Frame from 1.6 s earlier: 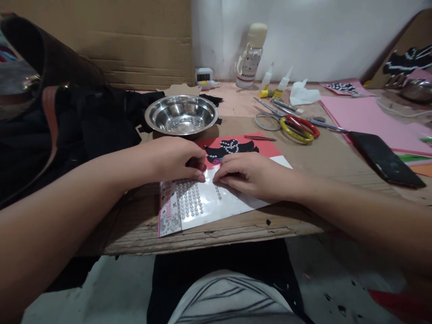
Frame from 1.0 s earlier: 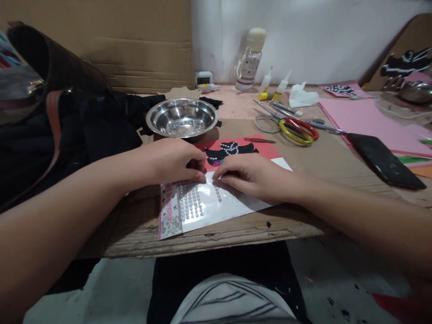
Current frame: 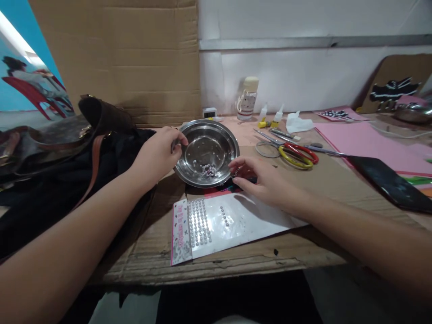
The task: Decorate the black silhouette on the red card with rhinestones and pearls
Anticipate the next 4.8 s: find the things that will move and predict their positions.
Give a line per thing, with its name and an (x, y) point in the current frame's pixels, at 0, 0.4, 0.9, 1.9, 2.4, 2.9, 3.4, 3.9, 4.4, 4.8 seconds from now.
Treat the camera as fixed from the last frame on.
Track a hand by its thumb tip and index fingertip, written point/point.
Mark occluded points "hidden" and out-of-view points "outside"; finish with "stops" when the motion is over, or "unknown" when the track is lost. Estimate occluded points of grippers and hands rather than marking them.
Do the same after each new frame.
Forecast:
steel bowl: (205, 154) (201, 155) (203, 158) (197, 158) stops
small metal tweezers: (261, 166) (261, 166) (261, 166) (246, 169) (242, 196) (240, 195) (239, 193) (241, 197) (237, 198) (235, 199)
left hand: (178, 147)/(185, 147) (179, 150)/(185, 146) (198, 153)/(200, 148) (211, 230)/(216, 203) (210, 228)/(214, 204) unknown
right hand: (233, 180)/(229, 172) (234, 178)/(227, 166) (255, 154)/(258, 158) (249, 170)/(244, 172) (240, 197)/(236, 199) (239, 197)/(234, 196) (239, 195)/(236, 195) (237, 201)/(234, 194) (235, 200)/(233, 200) (235, 200)/(233, 201)

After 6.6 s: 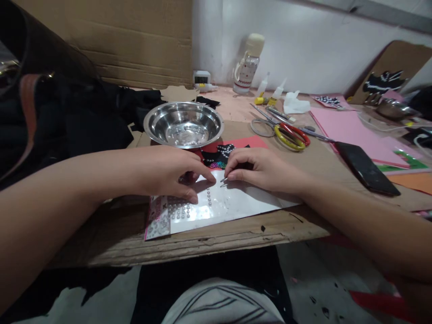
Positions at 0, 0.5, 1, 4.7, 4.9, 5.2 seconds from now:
small metal tweezers: (227, 178) (226, 178) (228, 177) (256, 260) (256, 248) (259, 130)
left hand: (195, 197)/(212, 185) (195, 197)/(213, 186) (196, 196)/(213, 186) (194, 197)/(209, 184) (196, 195)/(210, 183) (206, 187)/(203, 190)
right hand: (225, 176)/(225, 178) (225, 178)/(225, 178) (226, 177)/(226, 177) (263, 277)/(255, 275) (261, 259)/(250, 258) (258, 131)/(251, 127)

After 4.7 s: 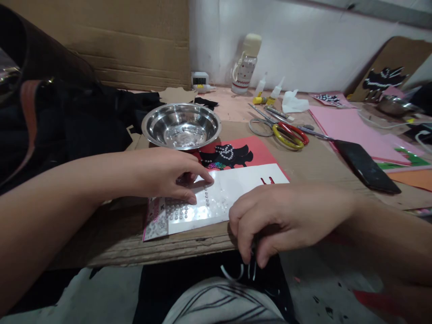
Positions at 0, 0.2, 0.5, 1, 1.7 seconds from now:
steel bowl: (181, 127) (181, 127) (181, 127) (183, 129) (150, 71)
small metal tweezers: (252, 259) (252, 248) (258, 129) hidden hidden
left hand: (192, 198)/(208, 185) (194, 195)/(208, 183) (203, 188)/(201, 190) (166, 109)/(154, 100) (124, 83)/(124, 89)
right hand: (259, 276)/(251, 274) (257, 259)/(246, 258) (255, 131)/(249, 127) (248, 125)/(241, 140) (244, 129)/(247, 141)

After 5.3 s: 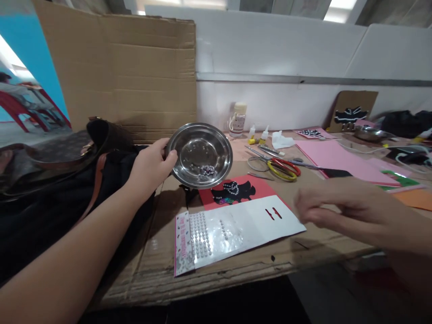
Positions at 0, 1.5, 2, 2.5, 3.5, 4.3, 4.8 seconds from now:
steel bowl: (198, 156) (178, 151) (181, 153) (185, 153) (206, 161) (218, 171) (214, 169)
left hand: (175, 153)/(176, 145) (159, 154)/(161, 152) (162, 156)/(163, 153) (168, 154)/(167, 154) (185, 156)/(186, 152) (193, 163)/(198, 152) (193, 162)/(195, 154)
right hand: (299, 214)/(307, 225) (236, 159)/(244, 171) unknown

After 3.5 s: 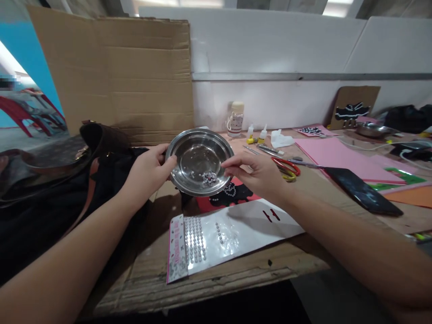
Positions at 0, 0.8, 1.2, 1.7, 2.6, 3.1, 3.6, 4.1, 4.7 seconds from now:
steel bowl: (200, 162) (212, 172) (209, 170) (189, 160) stops
short rhinestone strip: hidden (211, 187) (211, 179) (221, 167) (233, 189) (225, 197) (230, 208) (226, 205) (223, 194)
left hand: (179, 157)/(180, 153) (186, 165)/(192, 153) (187, 163)/(190, 155) (173, 162)/(172, 162) (241, 188)/(244, 193) (228, 196)/(224, 206) (234, 209)/(229, 221) (230, 205)/(224, 216) (223, 200)/(225, 207)
right hand: (224, 170)/(218, 169) (214, 186)/(213, 186) (220, 180)/(209, 178) (224, 168)/(225, 166) (228, 191)/(228, 189) unknown

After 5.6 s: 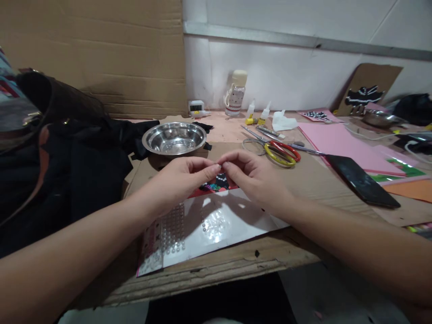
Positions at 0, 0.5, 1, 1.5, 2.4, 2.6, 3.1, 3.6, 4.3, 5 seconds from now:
left hand: (224, 167)/(220, 177) (224, 173)/(216, 177) (224, 173)/(218, 174) (226, 176)/(223, 172) (223, 171)/(224, 174) (220, 169)/(218, 174) (208, 157)/(202, 171) (224, 169)/(223, 170) (223, 167)/(220, 175) (224, 173)/(219, 179)
right hand: (221, 165)/(217, 166) (221, 172)/(216, 168) (223, 173)/(220, 172) (226, 172)/(222, 173) (225, 172)/(221, 172) (226, 166)/(222, 164) (224, 166)/(217, 165) (221, 165)/(219, 164) (219, 169)/(218, 166) (221, 169)/(217, 172)

